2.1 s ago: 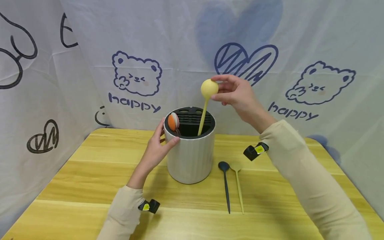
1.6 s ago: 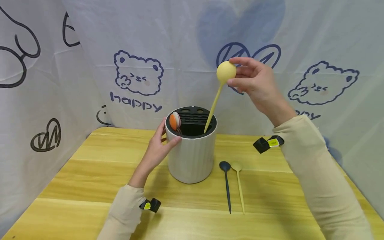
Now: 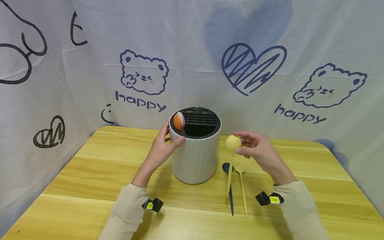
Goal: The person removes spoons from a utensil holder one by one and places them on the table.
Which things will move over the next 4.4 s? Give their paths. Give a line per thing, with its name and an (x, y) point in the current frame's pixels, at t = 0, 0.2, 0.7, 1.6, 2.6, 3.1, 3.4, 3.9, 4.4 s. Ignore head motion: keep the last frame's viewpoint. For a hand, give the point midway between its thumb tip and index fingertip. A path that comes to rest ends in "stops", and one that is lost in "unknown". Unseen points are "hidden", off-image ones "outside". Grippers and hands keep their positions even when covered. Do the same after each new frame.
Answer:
yellow plastic spoon: (231, 164) (230, 168) (236, 172) (254, 179) (256, 187) stops
right hand: (230, 142) (228, 145) (233, 148) (246, 155) (249, 163) (247, 164) (247, 164) (248, 163) (250, 153)

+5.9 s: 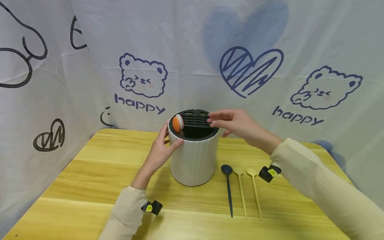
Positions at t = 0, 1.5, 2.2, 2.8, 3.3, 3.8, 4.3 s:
pink plastic spoon: (182, 121) (183, 120) (185, 117) (188, 117) (192, 111) (197, 103) (202, 94)
right hand: (208, 119) (180, 120) (184, 119) (189, 111) (194, 100) (199, 91) (206, 78)

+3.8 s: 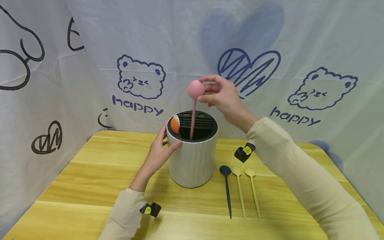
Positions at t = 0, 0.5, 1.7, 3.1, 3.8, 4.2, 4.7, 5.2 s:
pink plastic spoon: (195, 104) (200, 95) (217, 142) (235, 163) (250, 168) (260, 169) (268, 174) (271, 178)
right hand: (197, 92) (204, 80) (218, 122) (233, 143) (245, 145) (255, 147) (260, 152) (264, 156)

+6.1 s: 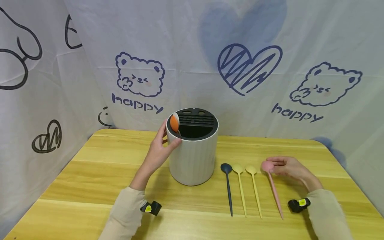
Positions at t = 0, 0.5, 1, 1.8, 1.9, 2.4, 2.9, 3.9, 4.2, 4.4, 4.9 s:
right hand: (263, 163) (260, 166) (261, 166) (262, 161) (261, 159) (253, 147) (225, 134) (190, 120) (183, 119) (179, 119) (178, 121)

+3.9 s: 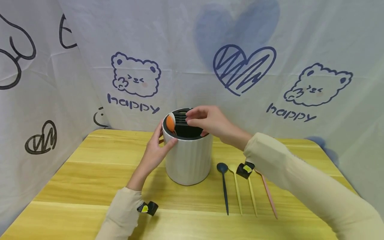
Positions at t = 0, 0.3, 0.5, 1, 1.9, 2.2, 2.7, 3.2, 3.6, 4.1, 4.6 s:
white plastic spoon: (173, 118) (173, 118) (174, 118) (176, 117) (178, 121) (179, 120) (183, 118) (186, 115) (190, 108) (197, 96) (203, 89)
right hand: (186, 120) (179, 119) (175, 119) (174, 121) (178, 120) (179, 117) (183, 112) (187, 108) (193, 96) (200, 82) (209, 72)

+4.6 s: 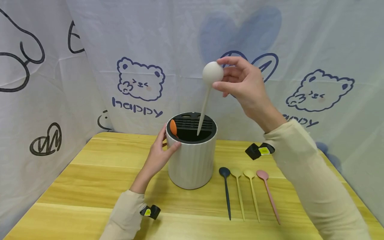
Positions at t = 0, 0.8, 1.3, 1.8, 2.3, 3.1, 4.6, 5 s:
white plastic spoon: (207, 93) (224, 130) (227, 152) (236, 167) (242, 173) (266, 182) (281, 191) (281, 192)
right hand: (213, 77) (223, 109) (226, 129) (235, 143) (239, 148) (258, 158) (270, 169) (269, 171)

